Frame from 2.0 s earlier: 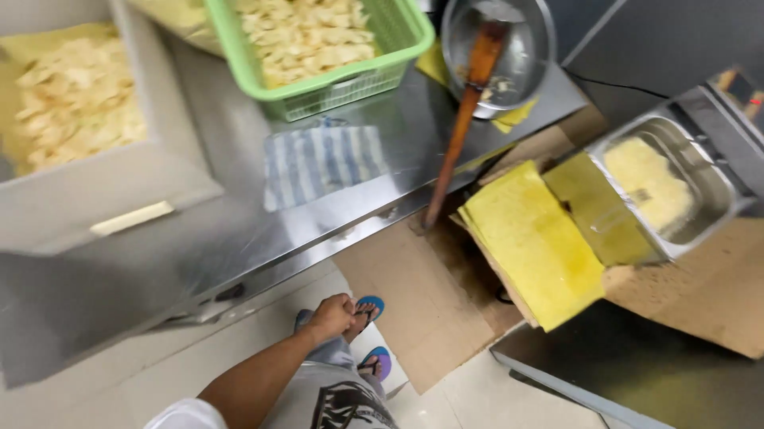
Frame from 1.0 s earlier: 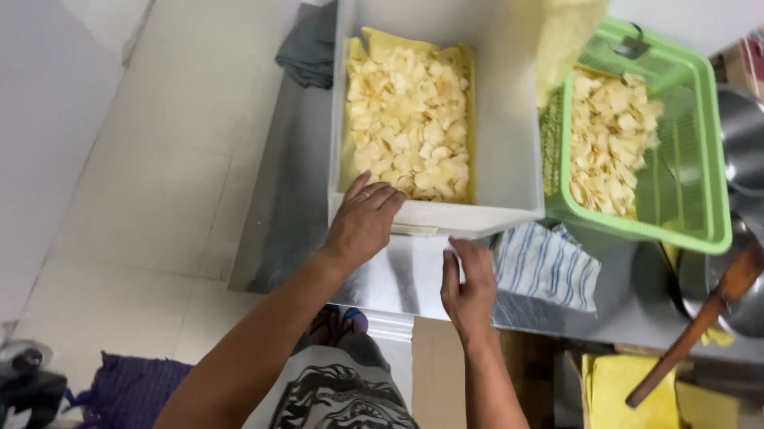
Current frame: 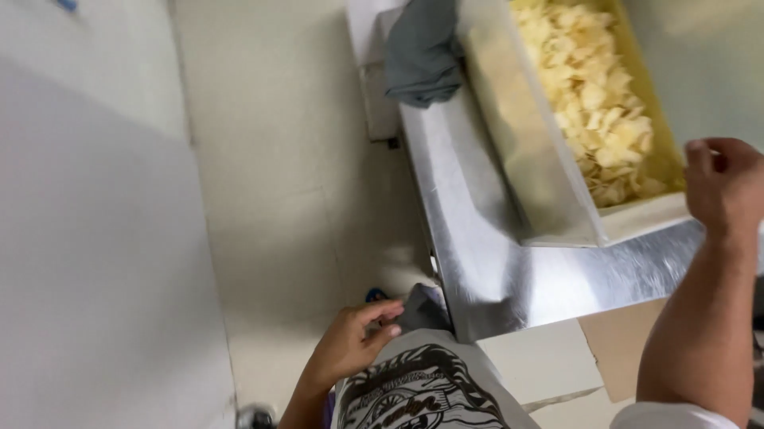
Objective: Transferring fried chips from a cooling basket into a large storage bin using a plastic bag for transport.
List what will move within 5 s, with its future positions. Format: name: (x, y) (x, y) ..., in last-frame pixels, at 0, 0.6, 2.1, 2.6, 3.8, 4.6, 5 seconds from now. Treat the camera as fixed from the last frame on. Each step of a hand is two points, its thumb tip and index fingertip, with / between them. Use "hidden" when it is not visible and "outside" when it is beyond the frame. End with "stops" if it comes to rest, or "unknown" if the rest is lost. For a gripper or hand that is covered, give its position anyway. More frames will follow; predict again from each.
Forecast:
left hand: (401, 328)/(404, 304) (401, 191)/(411, 178) outside outside outside (598, 24)/(593, 4) (625, 21)/(602, 3)
right hand: (696, 143)/(696, 145) (696, 151)/(714, 144) outside outside outside (630, 93)/(638, 121) (626, 85)/(633, 114)

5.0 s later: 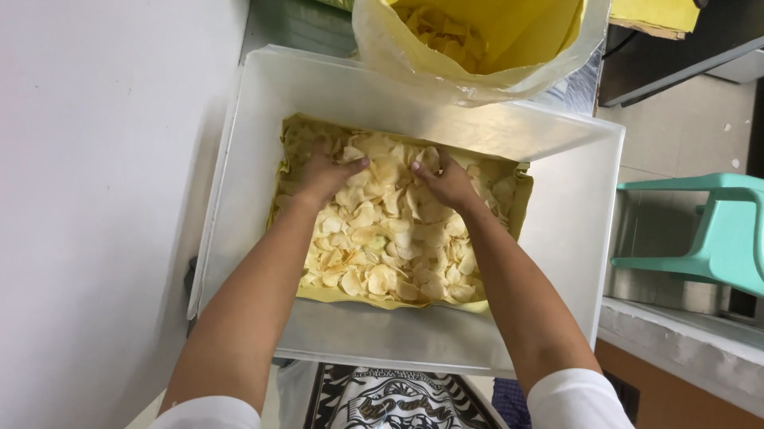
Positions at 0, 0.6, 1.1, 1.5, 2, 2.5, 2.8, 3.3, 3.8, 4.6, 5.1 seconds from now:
handful of fried chips: (384, 169) (381, 163) (386, 169) (390, 175) (430, 198) outside outside hidden hidden hidden hidden
left hand: (364, 158)/(319, 141) (392, 177)/(347, 138) (387, 201)/(355, 146) (395, 204)/(371, 155) (436, 266)/(422, 158) (574, 53)/(537, 36) (506, 65)/outside (355, 185)/(346, 160) (352, 190)/(316, 182) (392, 216)/(364, 204) (391, 234)/(370, 195)
right hand: (414, 165)/(434, 155) (390, 176)/(413, 146) (397, 206)/(416, 152) (394, 208)/(405, 152) (416, 268)/(439, 160) (548, 55)/outside (526, 47)/outside (453, 208)/(443, 191) (448, 208)/(463, 197) (416, 207)/(427, 199) (407, 233)/(419, 199)

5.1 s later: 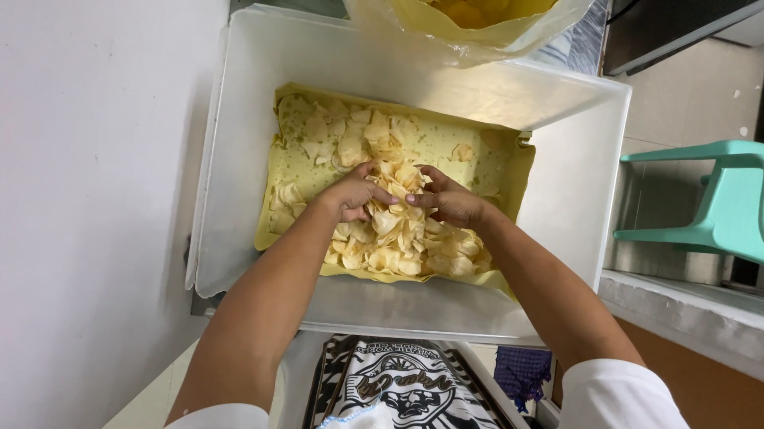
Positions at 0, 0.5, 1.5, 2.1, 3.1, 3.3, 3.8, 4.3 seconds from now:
handful of fried chips: (396, 194) (413, 178) (474, 3) hidden hidden hidden hidden hidden
handful of fried chips: hidden hidden hidden hidden (382, 196) (383, 202) (379, 196) (406, 149)
left hand: (389, 204)/(368, 166) (402, 204)/(392, 134) outside (341, 146)/(322, 123) (352, 161)/(319, 156) (367, 166)/(333, 165) (375, 170)/(351, 163) (417, 166)/(391, 109)
right hand: (406, 201)/(418, 167) (423, 200)/(445, 142) outside (436, 167)/(448, 144) (435, 176)/(451, 163) (405, 180)/(418, 176) (383, 187)/(397, 166) (412, 201)/(435, 125)

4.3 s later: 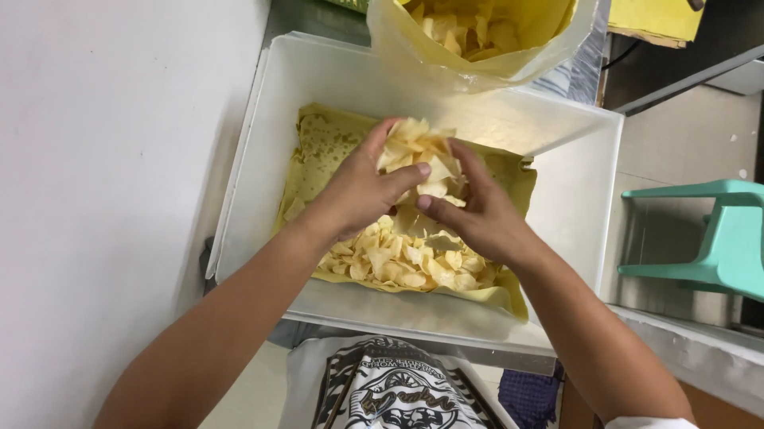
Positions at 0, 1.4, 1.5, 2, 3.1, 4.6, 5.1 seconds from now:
clear plastic bag lined with yellow paper: (477, 45) (477, 45) (477, 45) (477, 45) (477, 45) (498, 42) (482, 32)
handful of fried chips: (418, 161) (452, 35) hidden hidden hidden hidden hidden
handful of fried chips: hidden (395, 250) (395, 250) (398, 248) (403, 220) (497, 44) hidden
left hand: (429, 171)/(406, 123) (365, 189)/(342, 183) (350, 197)/(321, 204) (358, 214)/(326, 218) (410, 184)/(383, 187) outside (412, 16)/(389, 64)
right hand: (422, 203)/(445, 139) (464, 214)/(469, 202) (464, 226)/(479, 219) (458, 225)/(475, 245) (411, 203)/(425, 191) outside (559, 7)/(556, 48)

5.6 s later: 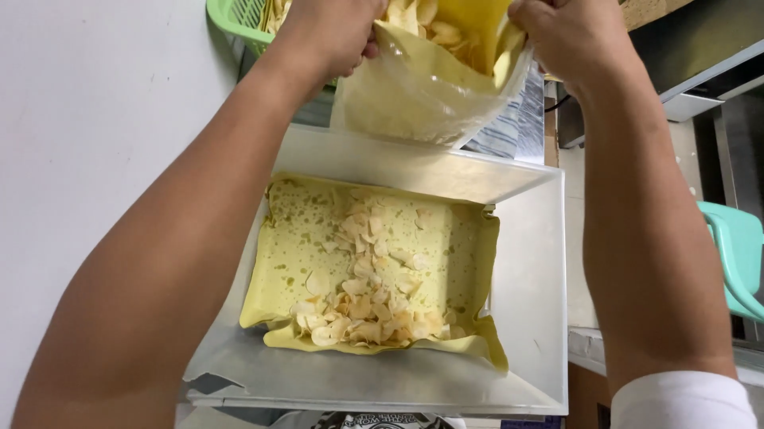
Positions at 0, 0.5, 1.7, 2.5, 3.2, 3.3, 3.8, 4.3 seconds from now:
clear plastic bag lined with yellow paper: (430, 77) (420, 65) (417, 101) stops
handful of fried chips: (364, 316) (364, 316) (364, 316) (366, 302) (364, 300) (364, 300) (401, 227) (457, 28)
right hand: (521, 5)/(531, 24) (507, 26)/(521, 42) (483, 204)/(468, 188) (396, 275)/(407, 286) (362, 299)/(386, 263) (364, 298)/(387, 261) (385, 243)/(417, 181) (464, 24)/outside

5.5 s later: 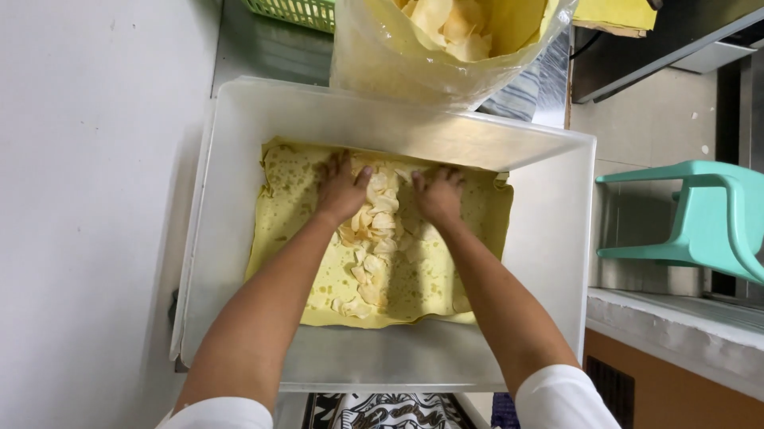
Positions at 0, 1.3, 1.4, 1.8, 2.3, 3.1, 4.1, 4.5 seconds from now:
handful of fried chips: (376, 212) (377, 264) (383, 255) (456, 133) outside (461, 19) hidden hidden
handful of fried chips: hidden hidden hidden (368, 296) (368, 296) (368, 296) (369, 302) (400, 273)
left hand: (370, 166)/(347, 152) (378, 230)/(374, 237) (383, 225)/(379, 229) (485, 135)/(478, 97) outside (342, 201)/(324, 185) (378, 248)/(371, 267) (420, 179)/(419, 174)
right hand: (409, 173)/(440, 169) (373, 261)/(381, 240) (377, 256)/(383, 230) (433, 202)/(464, 102) outside (363, 203)/(365, 173) (371, 279)/(378, 263) (395, 225)/(408, 173)

